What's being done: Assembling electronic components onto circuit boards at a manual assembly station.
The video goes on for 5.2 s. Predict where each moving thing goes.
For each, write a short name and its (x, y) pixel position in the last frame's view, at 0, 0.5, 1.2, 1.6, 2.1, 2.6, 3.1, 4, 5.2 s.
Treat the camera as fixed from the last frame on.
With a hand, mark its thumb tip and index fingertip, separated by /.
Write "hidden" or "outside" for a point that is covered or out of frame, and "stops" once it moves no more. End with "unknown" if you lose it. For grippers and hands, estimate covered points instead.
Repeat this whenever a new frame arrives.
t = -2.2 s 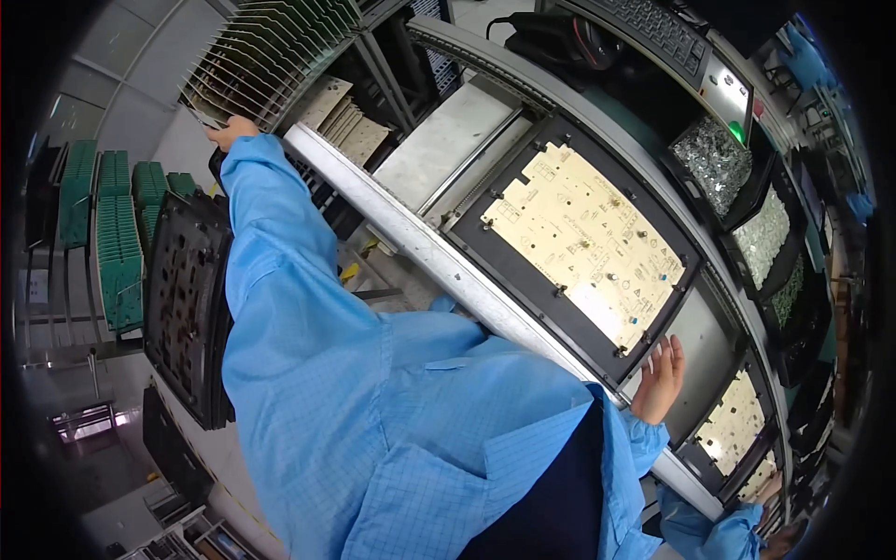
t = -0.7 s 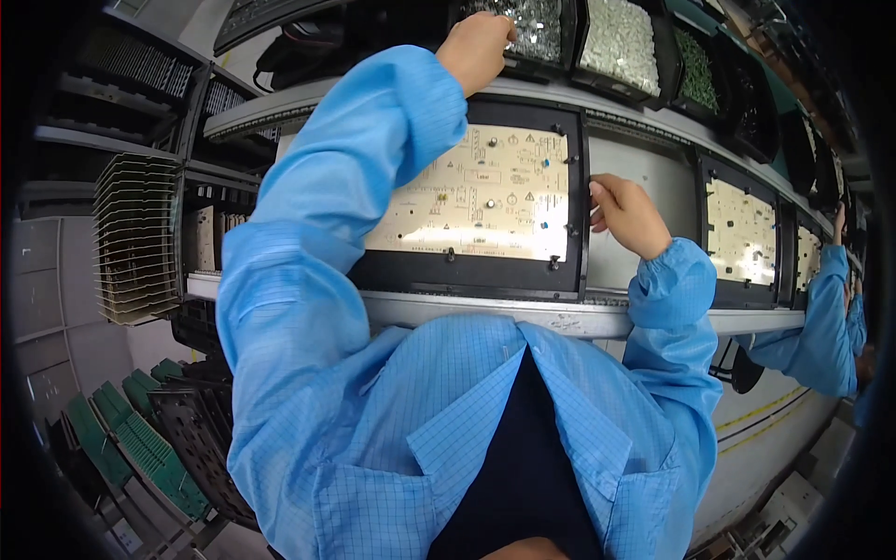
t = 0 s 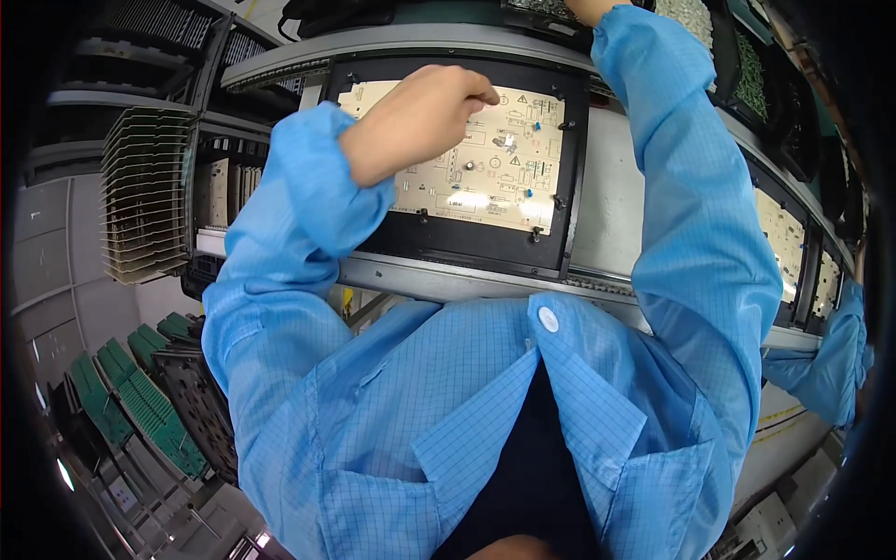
left hand: (478, 105)/(488, 97) (457, 156)/(461, 150) (495, 151)/(501, 141) (525, 99)/(525, 91) (533, 98)/(530, 90) (536, 101)/(534, 95) (520, 139)/(520, 129) (518, 92)/(515, 82) (546, 99)/(541, 92)
right hand: outside outside (548, 129)/(544, 127) (609, 136)/(601, 130) (632, 137)/(625, 129) (628, 138)/(625, 130) (577, 106)/(579, 88) (554, 124)/(564, 113) (594, 115)/(593, 105)

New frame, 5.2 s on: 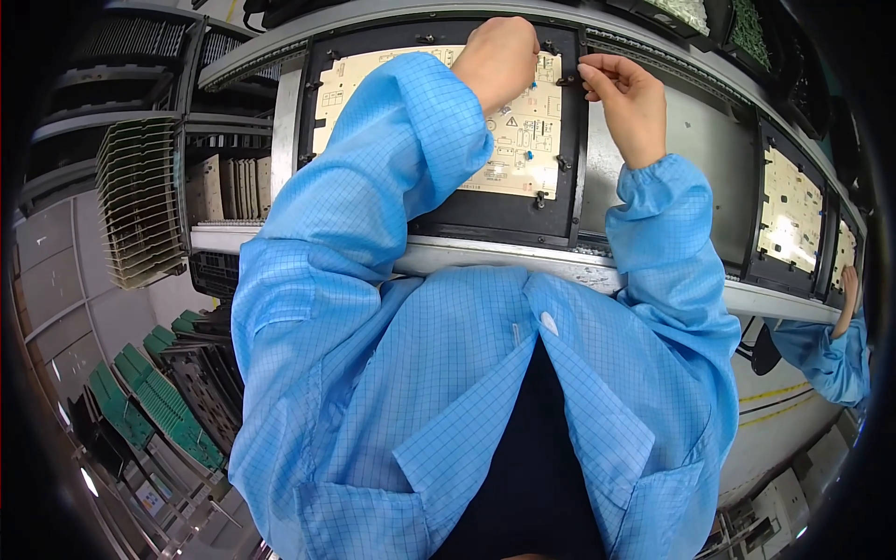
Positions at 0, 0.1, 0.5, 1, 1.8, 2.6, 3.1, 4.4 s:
left hand: (528, 55)/(523, 49) (527, 48)/(524, 38) (500, 103)/(495, 95) (500, 94)/(498, 90) (472, 78)/(472, 77) (440, 54)/(441, 52) (449, 61)/(448, 58) (541, 129)/(541, 125)
right hand: (582, 67)/(580, 58) (586, 66)/(583, 56) (562, 53)/(573, 29) (567, 58)/(582, 35) outside outside outside (608, 100)/(606, 97)

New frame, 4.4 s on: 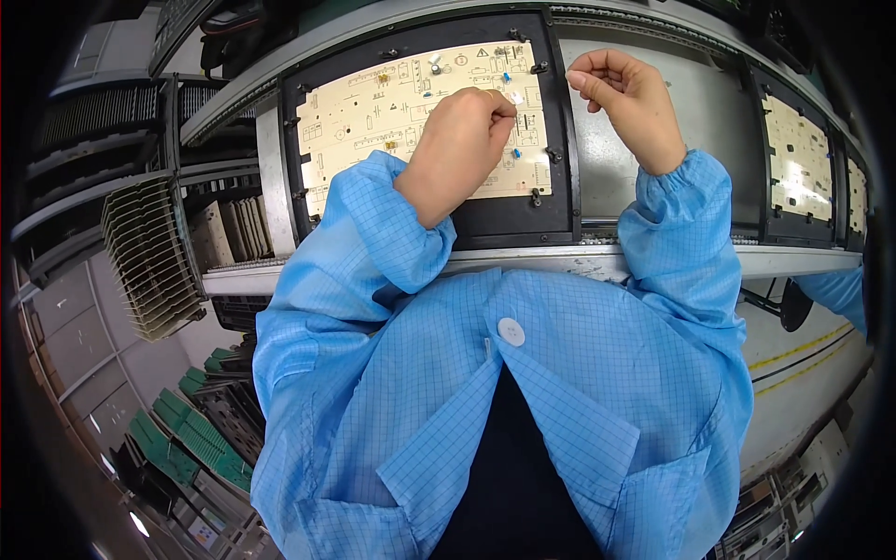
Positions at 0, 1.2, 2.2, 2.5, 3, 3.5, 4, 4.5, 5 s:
left hand: (506, 121)/(506, 117) (482, 115)/(485, 106) (503, 117)/(506, 109) (506, 120)/(507, 112) (508, 108)/(503, 102) (507, 93)/(502, 86) (392, 127)/(394, 117) (372, 114)/(373, 105) (441, 78)/(444, 72)
right hand: (569, 74)/(568, 72) (546, 111)/(546, 81) (543, 84)/(547, 78) (548, 80)/(553, 73) (562, 97)/(560, 85) (562, 107)/(564, 82) (559, 57)/(563, 46) outside (646, 9)/outside

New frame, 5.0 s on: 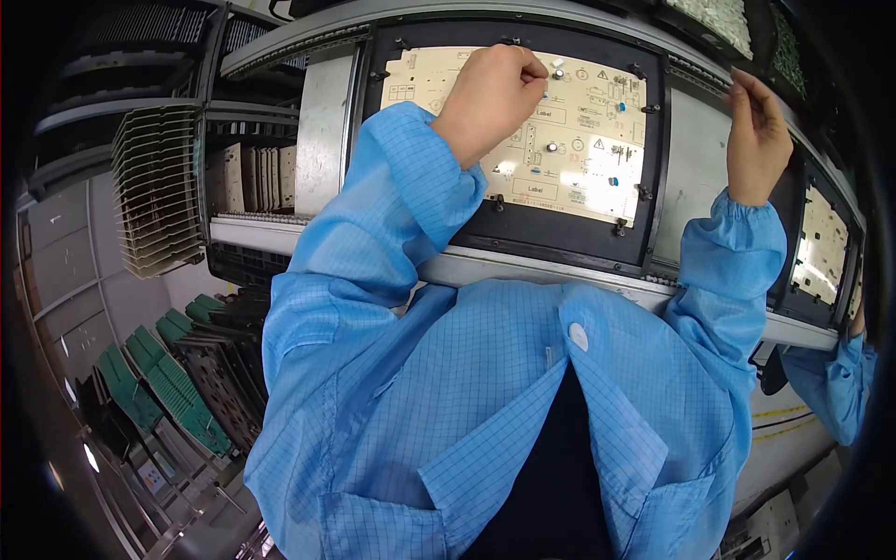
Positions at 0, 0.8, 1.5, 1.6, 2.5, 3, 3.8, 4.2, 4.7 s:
small white connector: hidden hidden (438, 111) (434, 115) (540, 162) (558, 160) (566, 163) stops
left hand: (537, 83)/(538, 78) (562, 63)/(553, 60) (456, 108)/(464, 86) (452, 114)/(458, 90) (542, 169)/(539, 154) (553, 171)/(553, 161) (558, 189)/(557, 157) (532, 149)/(536, 129) (523, 131)/(533, 116)
right hand: (738, 86)/(738, 69) (713, 94)/(712, 81) (572, 84)/(554, 63) (572, 85)/(553, 61) (661, 52)/(645, 13) unknown

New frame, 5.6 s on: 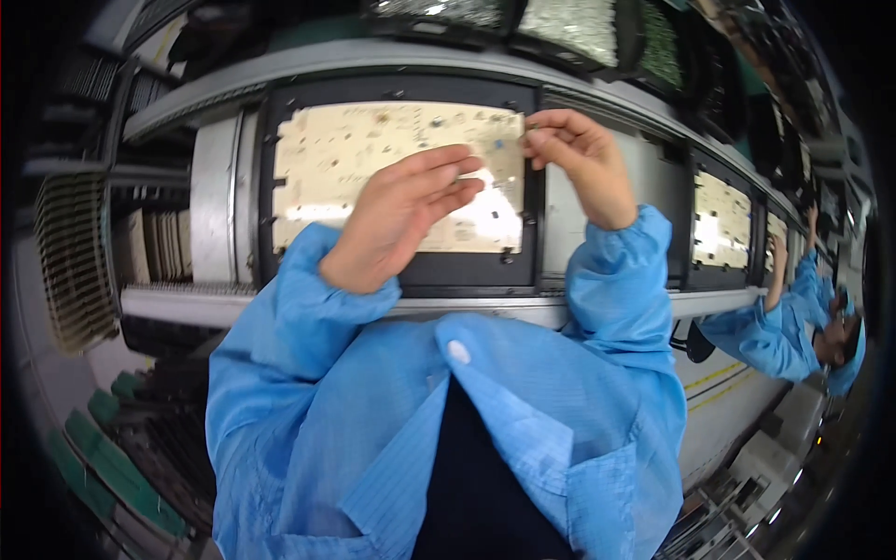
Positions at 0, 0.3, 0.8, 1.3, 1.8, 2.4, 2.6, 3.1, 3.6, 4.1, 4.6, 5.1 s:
small green component: (525, 136) (559, 131) (537, 124) (515, 118) (495, 113) (496, 120) (503, 119) (493, 126) (507, 129) stops
small green component: hidden hidden hidden hidden hidden hidden (373, 211) (382, 210) (431, 236) (515, 189) (507, 189) (502, 195)
left hand: (453, 162)/(473, 150) (498, 160)/(511, 147) (650, 23)/(645, 19) (684, 40)/(680, 40) (507, 92)/(501, 75) (349, 209)/(365, 183) (361, 208)/(379, 185) (367, 202)/(386, 184) (386, 186)/(441, 189) (317, 205)/(334, 181) (254, 191)/(266, 206) (264, 189)/(281, 217)
right hand: (538, 136)/(528, 122) (579, 139)/(571, 124) (551, 135)/(546, 124) (561, 138)/(558, 125) (511, 124)/(506, 109) (503, 122)/(497, 112) (504, 123)/(497, 114) (496, 127)/(491, 118) (454, 237)/(425, 214) (517, 211)/(513, 196) (515, 198)/(510, 186) (514, 200)/(507, 192)

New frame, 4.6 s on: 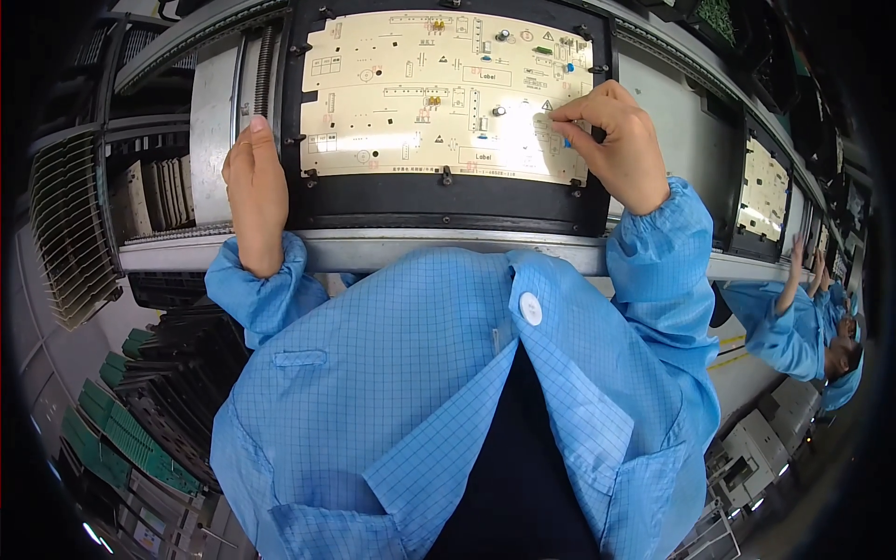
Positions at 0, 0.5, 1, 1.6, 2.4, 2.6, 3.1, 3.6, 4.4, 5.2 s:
cream circuit board in black carrier: (448, 92) (448, 92) (539, 108) (516, 101) (514, 109) stops
small green component: (549, 118) (543, 124) (567, 136) hidden hidden hidden hidden hidden hidden hidden
small black capacitor: hidden hidden hidden hidden hidden (698, 34) (523, 103) hidden hidden (520, 201)
left hand: (255, 120)/(271, 137) (267, 116)/(289, 146) (342, 111)/(345, 140) (369, 141)/(381, 116) (316, 178)/(323, 143) (313, 177)/(319, 143) (288, 179)/(299, 148) (214, 276)/(233, 290) (238, 284)/(243, 297) (219, 154)/(226, 157)
right hand: (563, 126)/(559, 112) (561, 128)/(555, 118) (700, 82)/(703, 70) (676, 21)/(685, 16) (687, 31)/(694, 30) (700, 35)/(701, 33) (537, 102)/(521, 91) (590, 261)/(592, 242) (424, 242)/(412, 220) (497, 197)/(523, 171)

